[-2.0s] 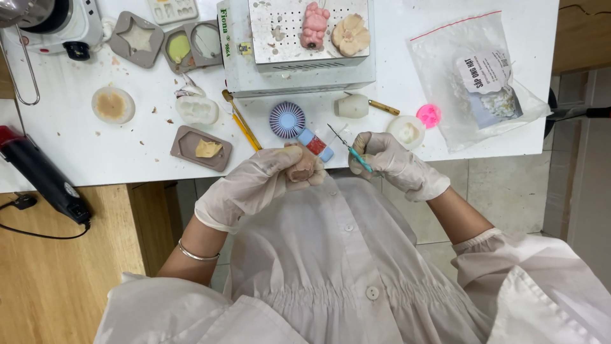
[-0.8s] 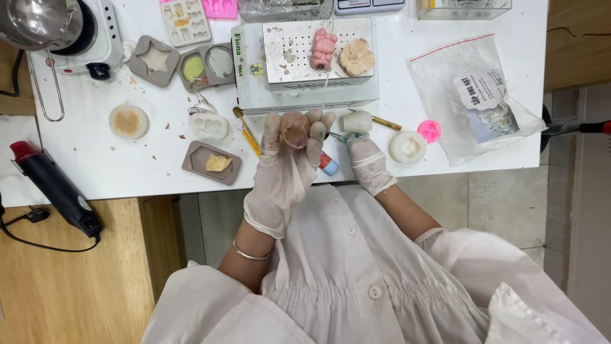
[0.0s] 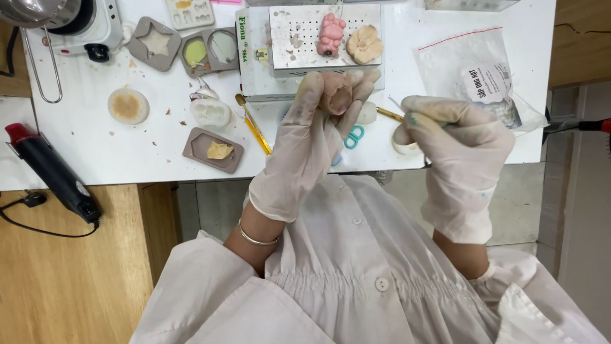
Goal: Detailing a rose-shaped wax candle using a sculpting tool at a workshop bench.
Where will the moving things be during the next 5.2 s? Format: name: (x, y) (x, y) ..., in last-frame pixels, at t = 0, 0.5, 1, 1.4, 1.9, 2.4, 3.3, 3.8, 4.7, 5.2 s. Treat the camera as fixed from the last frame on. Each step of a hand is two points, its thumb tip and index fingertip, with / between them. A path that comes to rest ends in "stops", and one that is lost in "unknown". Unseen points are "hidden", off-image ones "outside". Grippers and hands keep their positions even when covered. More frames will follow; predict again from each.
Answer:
brown rose-shaped wax candle: (336, 94) (340, 83) (342, 85) (345, 87) (351, 90) (363, 95) (373, 121) (404, 160) (414, 159) (394, 143)
candle wick with metal tab: (397, 105) (375, 112) (362, 107) (362, 109) (367, 112) (389, 130) hidden hidden hidden hidden
left hand: (312, 79)/(332, 98) (316, 76)/(356, 63) (318, 75)/(340, 97) (323, 78)/(342, 100) (334, 86)/(367, 70) (346, 94)/(380, 74) (389, 156)/(389, 95) (420, 183)/(418, 116) (423, 178)/(430, 107) (410, 172)/(408, 101)
right hand: (413, 115)/(418, 106) (382, 126)/(391, 124) (369, 121)/(382, 117) (369, 121)/(381, 124) (375, 119)/(387, 120) (364, 141)/(400, 103) (402, 149)/(404, 143) (405, 167)/(417, 148) (413, 151)/(417, 143) (407, 129)/(404, 128)

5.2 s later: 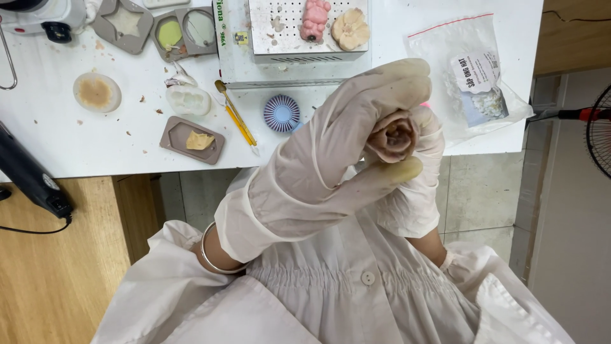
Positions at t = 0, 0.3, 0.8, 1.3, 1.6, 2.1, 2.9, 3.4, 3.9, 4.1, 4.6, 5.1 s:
brown rose-shaped wax candle: (393, 137) (376, 124) (359, 114) (360, 117) (364, 119) (360, 113) (332, 76) (338, 83) (380, 114) (378, 115) (358, 99) (360, 105)
left hand: (408, 167)/(411, 93) (396, 158)/(391, 90) (375, 143)/(373, 81) (378, 145)/(372, 85) (379, 148)/(375, 87) (381, 145)/(373, 86) (308, 82)/(328, 94) (351, 109)/(350, 61) (390, 133)/(378, 73) (395, 139)/(380, 73) (372, 124)/(357, 57) (388, 136)/(363, 70)
right hand: (399, 123)/(396, 121) (384, 117)/(384, 115) (361, 116)/(364, 108) (364, 117)/(367, 110) (372, 113)/(367, 105) (368, 127)/(362, 100) (350, 106)/(353, 97) (363, 115)/(368, 115) (390, 112)/(387, 98) (392, 118)/(390, 103) (386, 130)/(367, 99) (376, 114)/(364, 88)

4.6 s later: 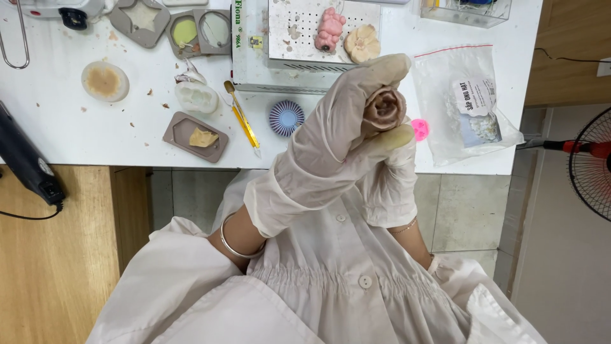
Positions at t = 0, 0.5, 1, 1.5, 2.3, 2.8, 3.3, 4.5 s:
brown rose-shaped wax candle: (385, 109) (387, 115) (391, 113) (393, 126) (400, 129) (397, 127) (366, 91) (355, 78)
left hand: (396, 134)/(389, 68) (410, 147)/(394, 81) (412, 149)/(397, 78) (412, 154)/(401, 89) (418, 163)/(409, 96) (420, 164)/(405, 92) (379, 108)/(372, 90) (365, 85)/(370, 93)
right hand: (400, 142)/(383, 110) (394, 126)/(381, 100) (377, 131)/(374, 104) (383, 136)/(380, 108) (410, 140)/(393, 110) (384, 144)/(393, 117) (387, 119)/(394, 123) (371, 110)/(385, 109)

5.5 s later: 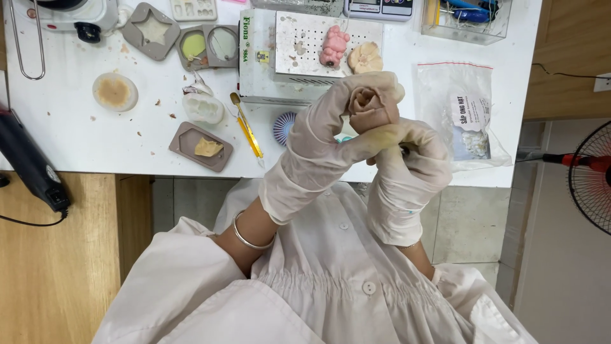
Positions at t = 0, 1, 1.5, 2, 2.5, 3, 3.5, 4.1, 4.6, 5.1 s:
brown rose-shaped wax candle: (371, 109) (374, 148) (371, 144) (338, 95) (340, 99) (339, 101) (344, 104) (342, 102) (347, 104) (349, 104)
left hand: (395, 138)/(384, 92) (413, 159)/(394, 126) (414, 161)/(392, 124) (357, 93)/(361, 85) (335, 91)/(356, 83) (337, 89)/(360, 81) (347, 91)/(366, 98) (346, 93)/(362, 99) (367, 112)/(374, 91) (362, 108)/(378, 89)
right hand: (387, 135)/(393, 133) (398, 145)/(371, 130) (392, 146)/(372, 127) (359, 127)/(362, 128) (344, 120)/(352, 124) (345, 127)/(361, 125) (350, 126)/(361, 136) (346, 130)/(358, 137) (358, 139)/(369, 145) (359, 135)/(373, 133)

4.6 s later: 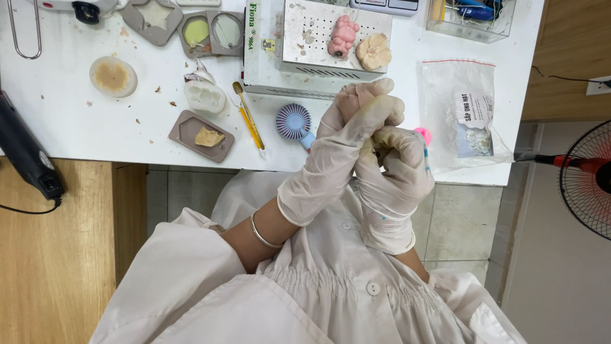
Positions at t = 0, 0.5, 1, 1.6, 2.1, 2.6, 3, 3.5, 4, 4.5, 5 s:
brown rose-shaped wax candle: (356, 101) (358, 102) (383, 128) (399, 165) (404, 176) (321, 79) (313, 98) (323, 100) (294, 104) (288, 121) (293, 108)
candle wick with metal tab: hidden hidden hidden hidden hidden (363, 137) (385, 123) (371, 145) (351, 134) hidden hidden
left hand: (377, 110)/(384, 89) (372, 106)/(389, 87) (414, 157)/(400, 118) (431, 187)/(413, 153) (442, 200)/(429, 153) (348, 78)/(352, 80) (345, 107)/(331, 82) (361, 122)/(339, 80) (268, 80)/(304, 84) (310, 117)/(302, 111) (319, 119)/(316, 86)
right hand: (364, 137)/(377, 144) (366, 134)/(381, 132) (393, 168)/(408, 155) (435, 169)/(400, 138) (434, 175)/(406, 145) (379, 155)/(376, 147) (409, 150)/(395, 140) (385, 159)/(370, 147) (350, 136)/(351, 134) (334, 135)/(340, 128) (365, 129)/(380, 105)

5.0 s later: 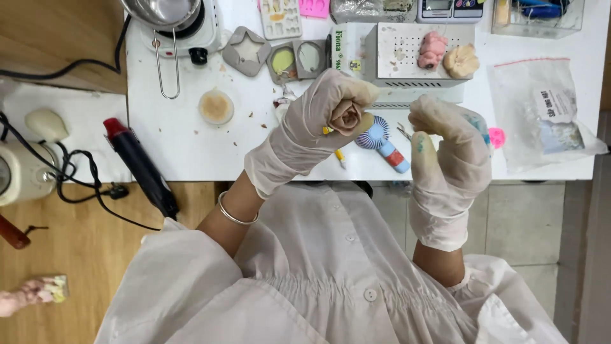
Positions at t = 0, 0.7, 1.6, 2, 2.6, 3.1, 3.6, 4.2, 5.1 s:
brown rose-shaped wax candle: (347, 117) (350, 107) (343, 96) (315, 111) (347, 115) (379, 107) (364, 116) (372, 117) (376, 119)
wooden-handled needle tool: (435, 129) (435, 129) (435, 129) (435, 129) (493, 110) (603, 61) (494, 82) (487, 74) (491, 75)
left hand: (371, 125)/(368, 95) (367, 125)/(377, 89) (365, 115)/(362, 86) (337, 126)/(330, 92) (367, 130)/(363, 91) (399, 125)/(403, 86) (394, 129)/(390, 105) (406, 128)/(414, 100) (405, 127)/(404, 98)
right hand: (418, 131)/(432, 107) (365, 121)/(359, 104) (501, 127)/(514, 154) (437, 157)/(442, 158) (461, 140)/(458, 140) (566, 133)/(558, 126) (508, 92)/(474, 98) (510, 91)/(473, 86) (512, 95)/(468, 93)

